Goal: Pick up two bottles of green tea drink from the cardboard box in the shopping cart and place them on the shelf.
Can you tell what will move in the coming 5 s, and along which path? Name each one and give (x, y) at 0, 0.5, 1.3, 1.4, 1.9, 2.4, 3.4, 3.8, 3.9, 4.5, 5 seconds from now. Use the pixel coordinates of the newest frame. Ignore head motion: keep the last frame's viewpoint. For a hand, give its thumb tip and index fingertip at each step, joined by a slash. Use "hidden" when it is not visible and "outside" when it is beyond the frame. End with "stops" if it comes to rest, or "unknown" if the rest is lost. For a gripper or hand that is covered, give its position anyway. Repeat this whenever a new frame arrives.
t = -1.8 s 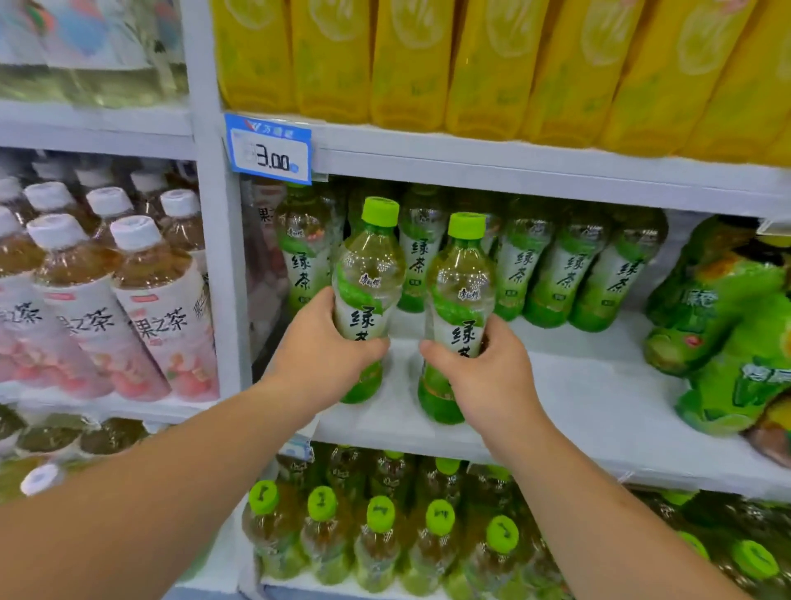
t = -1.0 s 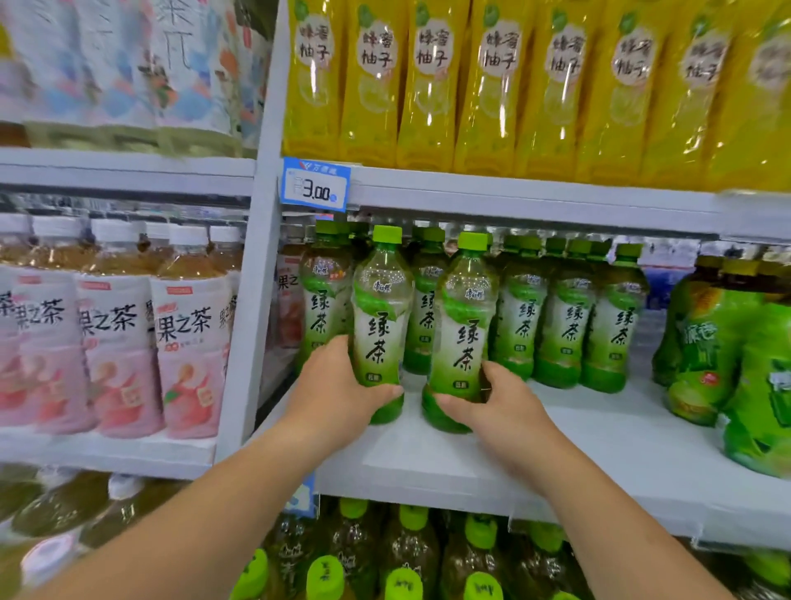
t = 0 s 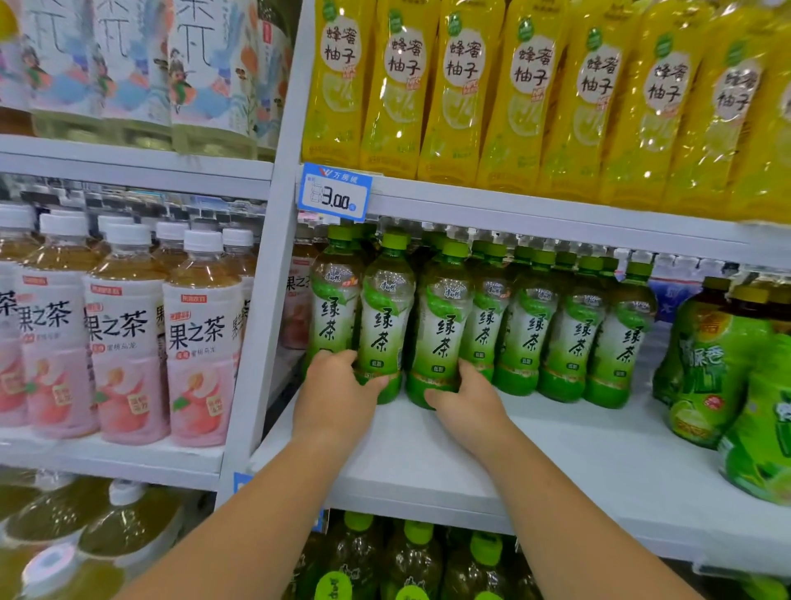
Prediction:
left hand: (389, 372)/(369, 365) (388, 371)/(365, 384) (404, 380)/(376, 384) (412, 388)/(383, 405) (554, 329)/(495, 404) unknown
right hand: (426, 386)/(433, 359) (425, 384)/(437, 360) (454, 404)/(463, 396) (481, 407)/(483, 412) outside/(751, 450) unknown

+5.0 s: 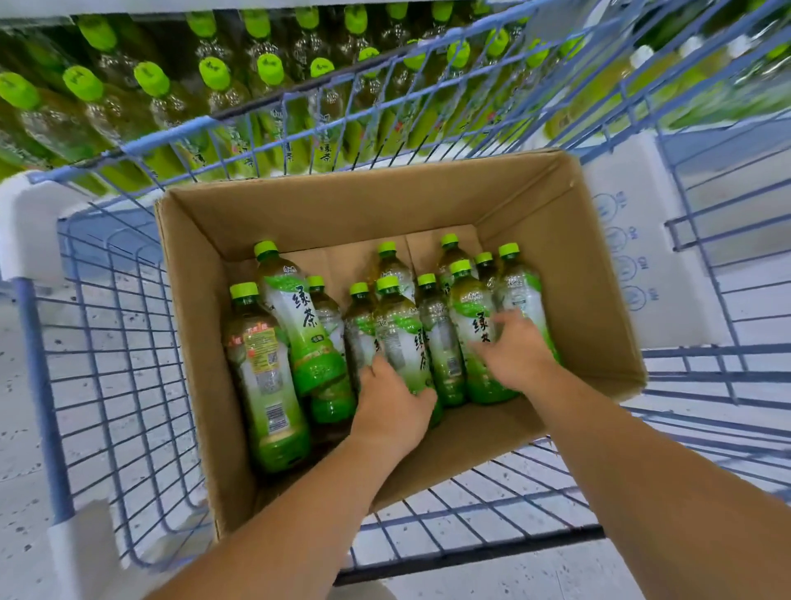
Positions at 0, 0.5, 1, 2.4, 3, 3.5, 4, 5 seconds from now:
green tea bottle: (404, 346) (400, 353) (356, 329) hidden outside outside outside outside
green tea bottle: (477, 332) (476, 334) (455, 326) hidden outside outside outside outside
left hand: (430, 383)/(386, 353) (423, 359)/(400, 357) (379, 344)/(368, 344) unknown
right hand: (470, 344)/(497, 322) (463, 352)/(483, 352) (431, 349)/(457, 336) unknown

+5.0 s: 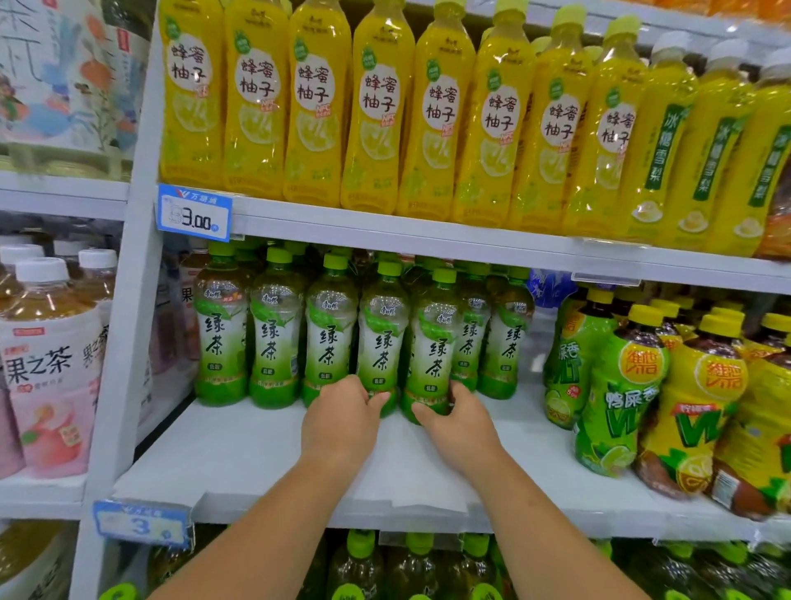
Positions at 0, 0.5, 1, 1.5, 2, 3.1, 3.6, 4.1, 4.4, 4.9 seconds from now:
left hand: (386, 387)/(365, 408) (374, 392)/(362, 396) (380, 386)/(368, 388) (392, 434)/(361, 430) (518, 383)/(446, 432) unknown
right hand: (414, 401)/(429, 386) (412, 396)/(430, 382) (423, 393)/(433, 387) (457, 439)/(465, 435) (773, 544)/(709, 552) unknown

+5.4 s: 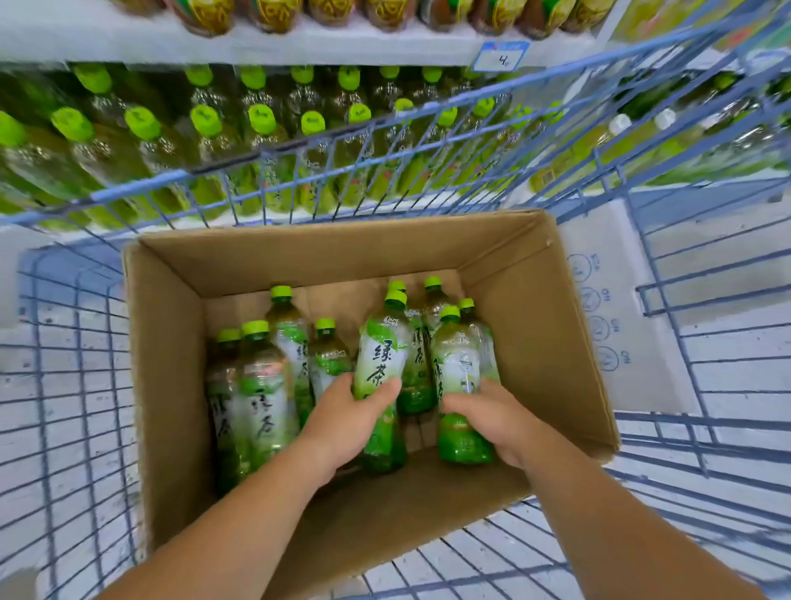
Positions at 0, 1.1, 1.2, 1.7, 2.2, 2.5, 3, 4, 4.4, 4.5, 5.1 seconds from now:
green tea bottle: (382, 377) hidden hidden hidden outside outside outside outside outside outside outside
green tea bottle: (459, 384) outside hidden outside outside outside outside outside stops
right hand: (438, 413)/(439, 401) outside unknown

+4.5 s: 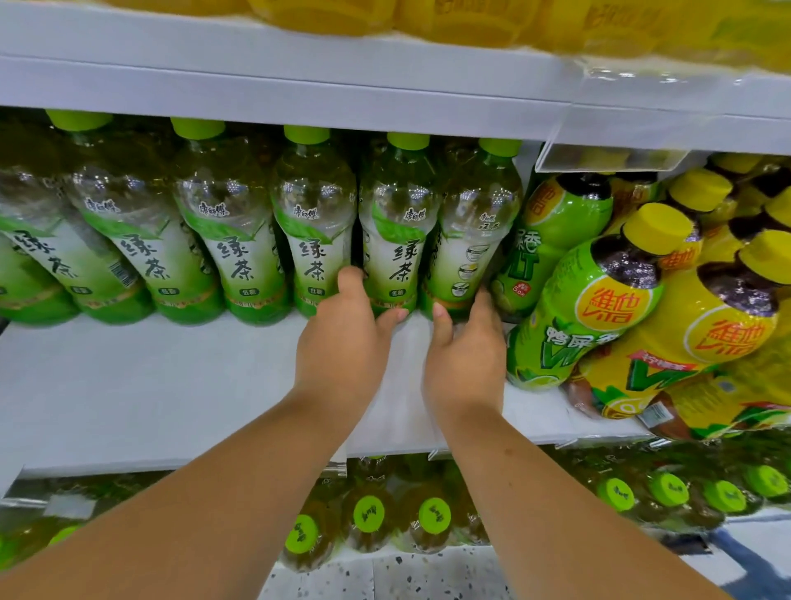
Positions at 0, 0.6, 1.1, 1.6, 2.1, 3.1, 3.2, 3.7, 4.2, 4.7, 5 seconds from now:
green tea bottle: (397, 226) (395, 243) stops
green tea bottle: (471, 231) (470, 232) (476, 230) (475, 226) (475, 229) (466, 248) stops
left hand: (403, 302)/(361, 275) (392, 305)/(354, 279) (368, 339)/(348, 299) (385, 313)/(360, 266) (399, 321)/(360, 262) outside/(351, 538) outside unknown
right hand: (443, 302)/(481, 284) (445, 304)/(479, 287) (425, 268)/(480, 262) (430, 278)/(477, 262) (458, 291)/(476, 259) outside outside unknown

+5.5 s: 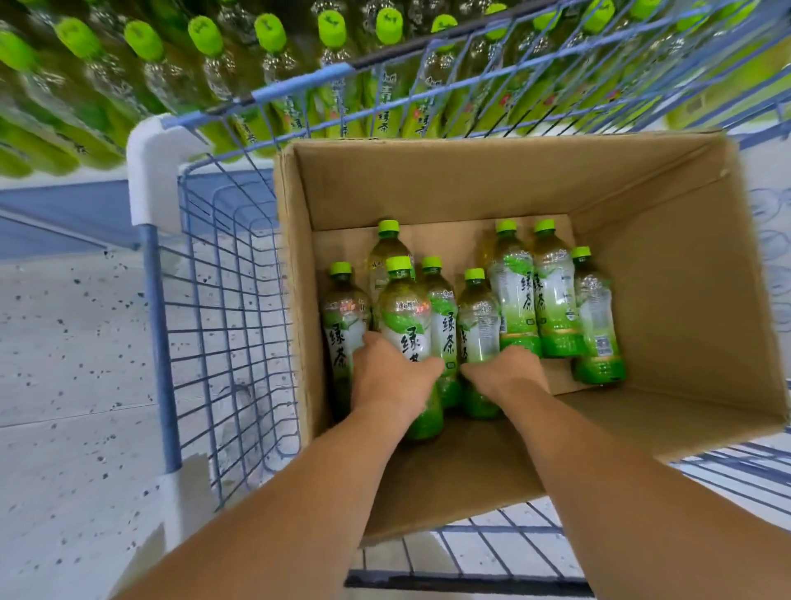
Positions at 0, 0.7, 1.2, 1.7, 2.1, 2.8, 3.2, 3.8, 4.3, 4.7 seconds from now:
green tea bottle: (408, 346) (395, 351) hidden hidden hidden outside outside outside outside outside
green tea bottle: (480, 340) (540, 400) hidden hidden hidden outside outside outside outside outside
left hand: (436, 359)/(395, 345) (440, 361)/(381, 323) unknown
right hand: (464, 364)/(490, 376) (528, 389)/(534, 376) unknown

